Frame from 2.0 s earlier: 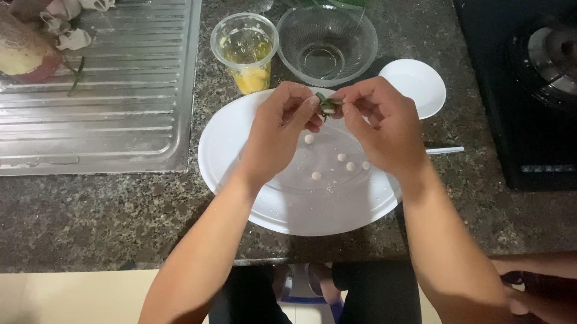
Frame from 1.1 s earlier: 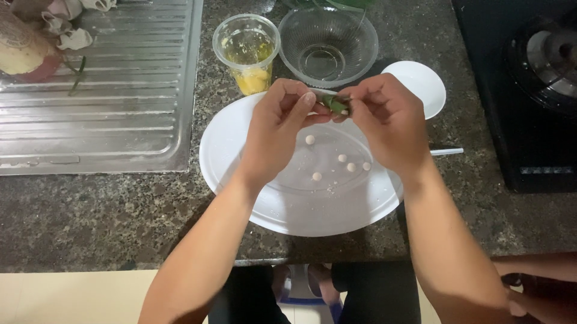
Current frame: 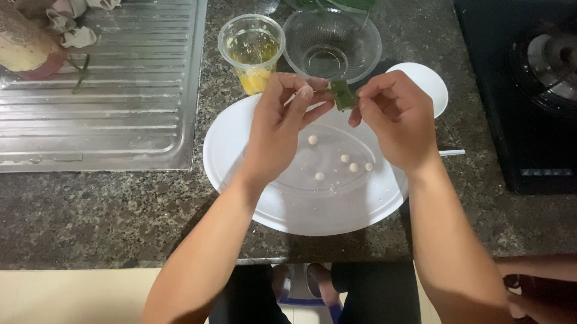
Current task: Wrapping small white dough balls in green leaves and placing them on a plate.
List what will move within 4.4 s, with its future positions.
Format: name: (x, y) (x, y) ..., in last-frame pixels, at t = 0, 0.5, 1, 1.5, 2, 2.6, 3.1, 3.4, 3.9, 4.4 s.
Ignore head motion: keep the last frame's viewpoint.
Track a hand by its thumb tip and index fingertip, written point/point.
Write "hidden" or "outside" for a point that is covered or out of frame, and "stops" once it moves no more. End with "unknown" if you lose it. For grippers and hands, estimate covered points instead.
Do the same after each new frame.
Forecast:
small green leaf-wrapped dough roll: (343, 95) (333, 107) (332, 109) (328, 108) (330, 107) (333, 104) (339, 103) (334, 101) (327, 108) (329, 110)
left hand: (304, 89)/(314, 88) (303, 82)/(311, 86) (304, 84)/(312, 87) (301, 83)/(310, 86) (299, 83)/(309, 85) (297, 79)/(305, 85) (298, 85)/(309, 88) (294, 82)/(305, 85) (302, 87)/(309, 84) (310, 94)/(312, 83)
right hand: (365, 100)/(361, 100) (350, 116)/(347, 113) (350, 116)/(344, 110) (341, 114)/(333, 109) (347, 114)/(339, 109) (350, 117)/(344, 114) (351, 115)/(346, 109) (349, 108)/(343, 107) (339, 125)/(327, 120) (347, 112)/(331, 112)

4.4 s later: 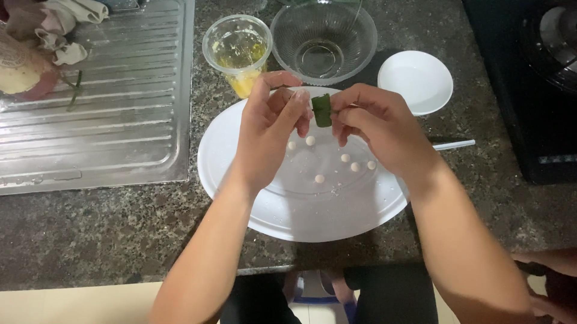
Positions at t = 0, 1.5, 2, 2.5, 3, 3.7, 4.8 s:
small green leaf-wrapped dough roll: (322, 111) (325, 100) (323, 103) (337, 114) (337, 110) (328, 107) (325, 99)
left hand: (299, 96)/(301, 84) (316, 109)/(317, 110) (308, 103)/(317, 108) (323, 111)/(328, 121) (321, 109)/(323, 119) (323, 108)/(326, 116) (316, 107)/(320, 110)
right hand: (341, 111)/(324, 111) (340, 102)/(330, 99) (345, 104)/(334, 103) (354, 120)/(361, 129) (354, 122)/(354, 127) (339, 116)/(330, 111) (342, 103)/(336, 104)

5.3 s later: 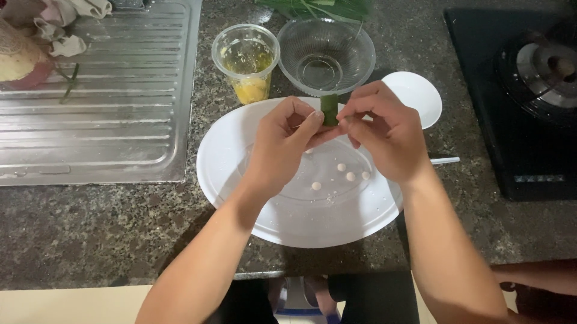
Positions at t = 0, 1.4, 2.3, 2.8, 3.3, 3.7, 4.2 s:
small green leaf-wrapped dough roll: (329, 110) (334, 109) (331, 114) (333, 121) (331, 124) stops
left hand: (317, 116)/(321, 122) (316, 114)/(317, 114) (324, 117)/(323, 111) (329, 129)/(333, 120) (327, 125)/(335, 120) (325, 126)/(335, 120) (323, 125)/(330, 121)
right hand: (346, 118)/(342, 121) (341, 116)/(350, 97) (334, 121)/(343, 101) (328, 123)/(344, 106) (325, 125)/(340, 111) (327, 131)/(343, 115) (329, 134)/(342, 118)

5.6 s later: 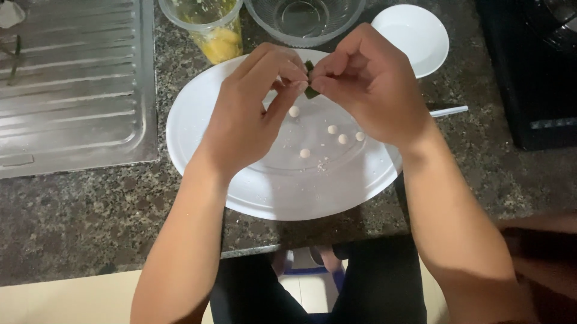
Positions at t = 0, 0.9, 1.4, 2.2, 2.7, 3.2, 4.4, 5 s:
small green leaf-wrapped dough roll: (310, 81) (310, 85) (315, 82) (314, 84) (315, 78) (314, 75) (328, 56) (324, 60)
left hand: (296, 81)/(298, 89) (299, 83)/(296, 98) (299, 75)/(302, 77) (295, 81)/(301, 80) (299, 75)/(297, 80) (307, 79)/(297, 54) (285, 61)/(287, 59) (292, 60)/(282, 57)
right hand: (317, 82)/(338, 75) (313, 83)/(342, 80) (318, 82)/(348, 78) (319, 85)/(347, 80) (319, 81)/(343, 73) (323, 75)/(341, 64) (338, 54)/(365, 50) (332, 58)/(360, 55)

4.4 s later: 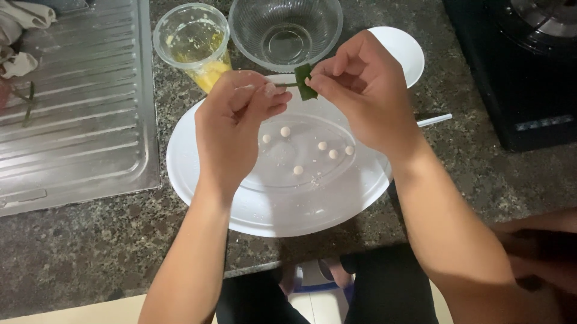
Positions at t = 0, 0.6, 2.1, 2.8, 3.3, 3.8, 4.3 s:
small green leaf-wrapped dough roll: (306, 83) (301, 87) (294, 111) (295, 103) (295, 100) (293, 100) (298, 101)
left hand: (267, 90)/(269, 88) (272, 90)/(263, 88) (283, 99)/(291, 96) (284, 103)/(295, 98) (282, 102)/(288, 96) (285, 109)/(295, 107) (289, 106)/(294, 101)
right hand: (315, 80)/(338, 75) (310, 83)/(334, 79) (295, 103)/(316, 97) (297, 99)/(323, 98) (301, 99)/(325, 101) (299, 101)/(322, 104) (304, 93)/(325, 104)

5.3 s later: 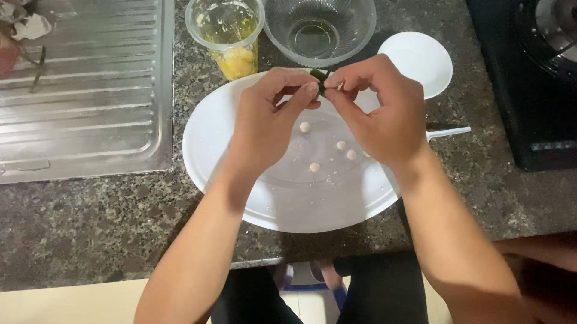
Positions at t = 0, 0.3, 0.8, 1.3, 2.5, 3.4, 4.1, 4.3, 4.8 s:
small green leaf-wrapped dough roll: (320, 81) (320, 81) (323, 84) (323, 83) (330, 91) (322, 80) stops
left hand: (310, 88)/(316, 87) (312, 92)/(321, 92) (315, 96)/(324, 94) (312, 89)/(322, 90) (320, 99)/(327, 101) (311, 88)/(316, 91) (296, 79)/(300, 85) (296, 78)/(300, 85) (292, 78)/(295, 85)
right hand: (331, 89)/(338, 85) (327, 93)/(336, 85) (332, 91)/(342, 90) (336, 95)/(336, 96) (343, 110)/(347, 107) (332, 93)/(338, 92) (333, 89)/(340, 92) (336, 88)/(342, 91) (340, 87)/(345, 90)

